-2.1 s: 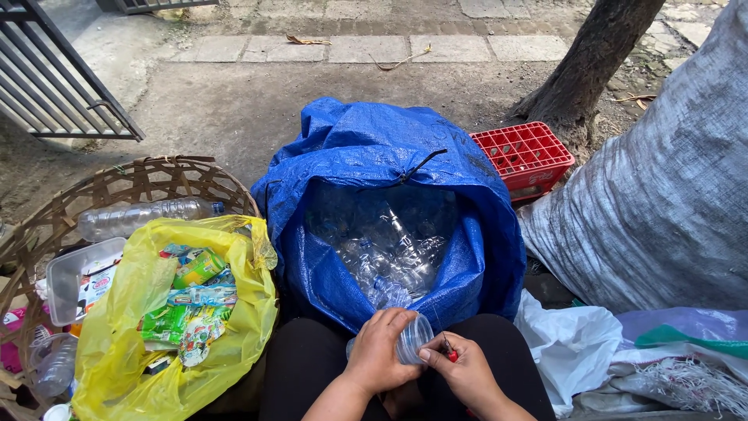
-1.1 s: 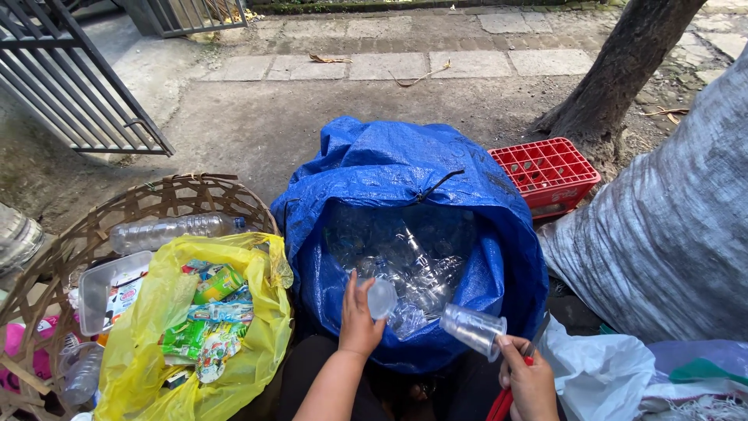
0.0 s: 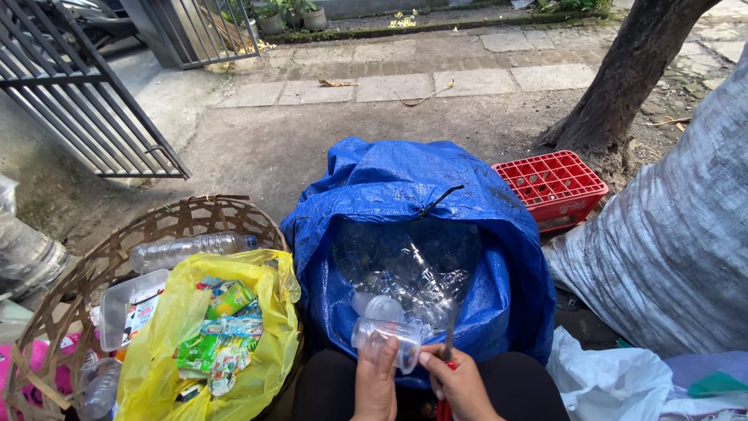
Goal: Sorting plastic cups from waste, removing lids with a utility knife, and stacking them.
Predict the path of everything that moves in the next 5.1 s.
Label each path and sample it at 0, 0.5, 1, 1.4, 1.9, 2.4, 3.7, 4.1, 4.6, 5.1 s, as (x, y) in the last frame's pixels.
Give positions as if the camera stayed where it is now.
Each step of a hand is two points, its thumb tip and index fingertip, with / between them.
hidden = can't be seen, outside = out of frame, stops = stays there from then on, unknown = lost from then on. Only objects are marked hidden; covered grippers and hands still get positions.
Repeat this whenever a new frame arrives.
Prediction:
clear plastic cup: (387, 343) (376, 346) (377, 347) (386, 345) (396, 344) (389, 355) (402, 351) (388, 345) (393, 358) (406, 375)
red utility knife: (446, 374) (418, 408) (419, 404) (424, 397) (429, 391) (417, 405) (445, 393) (454, 396) (431, 392) (451, 389)
left hand: (398, 345)/(389, 326) (373, 344)/(381, 337) (376, 345)/(384, 339) (380, 346)/(382, 337) (392, 345)/(385, 335) (401, 375)/(384, 322) (417, 395)/(392, 331) (402, 367)/(374, 328) (405, 378)/(386, 337) (403, 404)/(406, 362)
right hand: (426, 358)/(419, 359) (420, 371)/(404, 352) (420, 368)/(406, 351) (424, 365)/(415, 344) (432, 360)/(428, 341) (410, 380)/(397, 361) (434, 372)/(417, 357) (443, 371)/(430, 334) (428, 391)/(417, 360) (440, 379)/(428, 354)

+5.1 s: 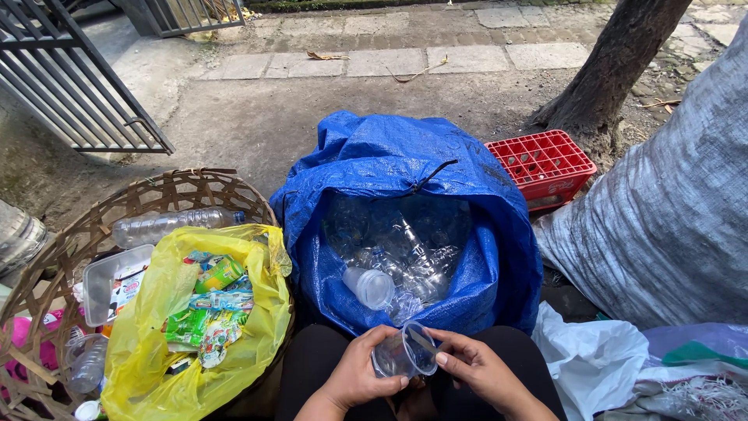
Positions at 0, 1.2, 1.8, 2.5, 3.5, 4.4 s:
clear plastic cup: (404, 353) (394, 377) (394, 382) (392, 375) (399, 373) (399, 361)
red utility knife: (449, 366) (435, 371) (434, 371) (432, 360) (430, 358) (426, 349)
left hand: (401, 381)/(404, 340) (381, 326)/(402, 324) (391, 329)/(402, 346) (392, 323)/(396, 333) (394, 326)/(393, 326) (414, 340)/(396, 323)
right hand: (437, 357)/(425, 333) (428, 363)/(416, 333) (429, 362)/(414, 339) (428, 352)/(414, 334) (425, 339)/(413, 318) (425, 343)/(416, 327)

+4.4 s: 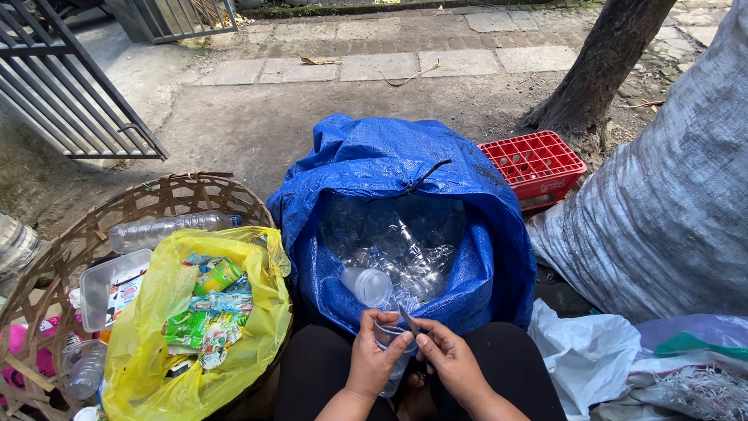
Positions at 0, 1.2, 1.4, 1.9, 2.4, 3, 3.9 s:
clear plastic cup: (394, 357) (394, 367) (402, 373) (394, 373) stops
red utility knife: (421, 345) (426, 351) (442, 343) (422, 352) (419, 353) (424, 357) (430, 345)
left hand: (409, 336)/(390, 321) (399, 336)/(389, 330) (396, 333)/(393, 327) (382, 325)/(390, 331) stops
right hand: (419, 339)/(410, 324) (422, 338)/(413, 323) (440, 324)/(431, 311) (420, 343)/(409, 326) (417, 347)/(406, 327) (416, 346)/(406, 327) (427, 337)/(417, 319)

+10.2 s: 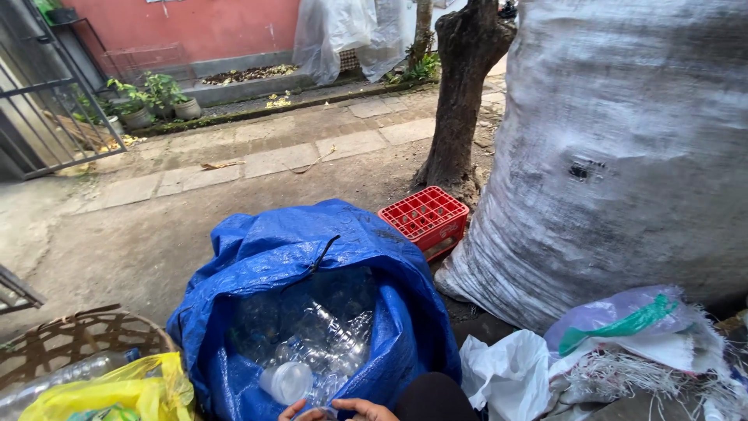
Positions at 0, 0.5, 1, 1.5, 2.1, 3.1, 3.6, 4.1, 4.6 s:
clear plastic cup: hidden hidden (316, 419) outside outside outside outside outside outside

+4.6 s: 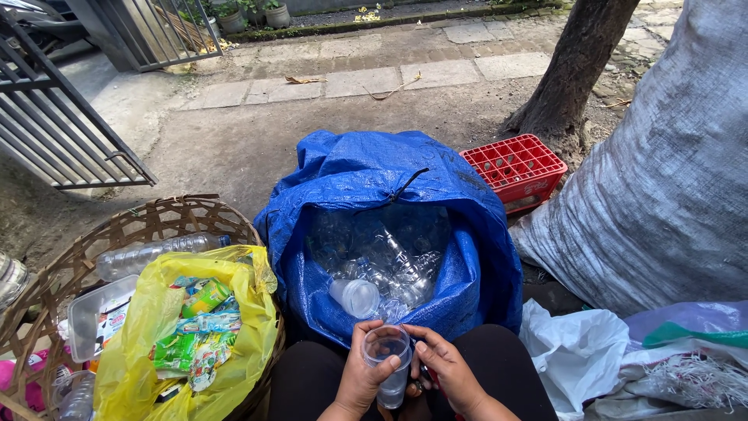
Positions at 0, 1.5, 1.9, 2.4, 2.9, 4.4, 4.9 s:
left hand: (397, 359)/(381, 323) (391, 349)/(385, 315) (400, 354)/(382, 313) (405, 353)/(381, 320) (401, 357)/(392, 324) (388, 347)/(383, 314) (388, 346)/(382, 319)
right hand: (420, 341)/(404, 327) (424, 338)/(405, 325) (419, 338)/(404, 323) (419, 338)/(405, 327) (425, 336)/(407, 334) (432, 332)/(416, 316) (411, 351)/(403, 326)

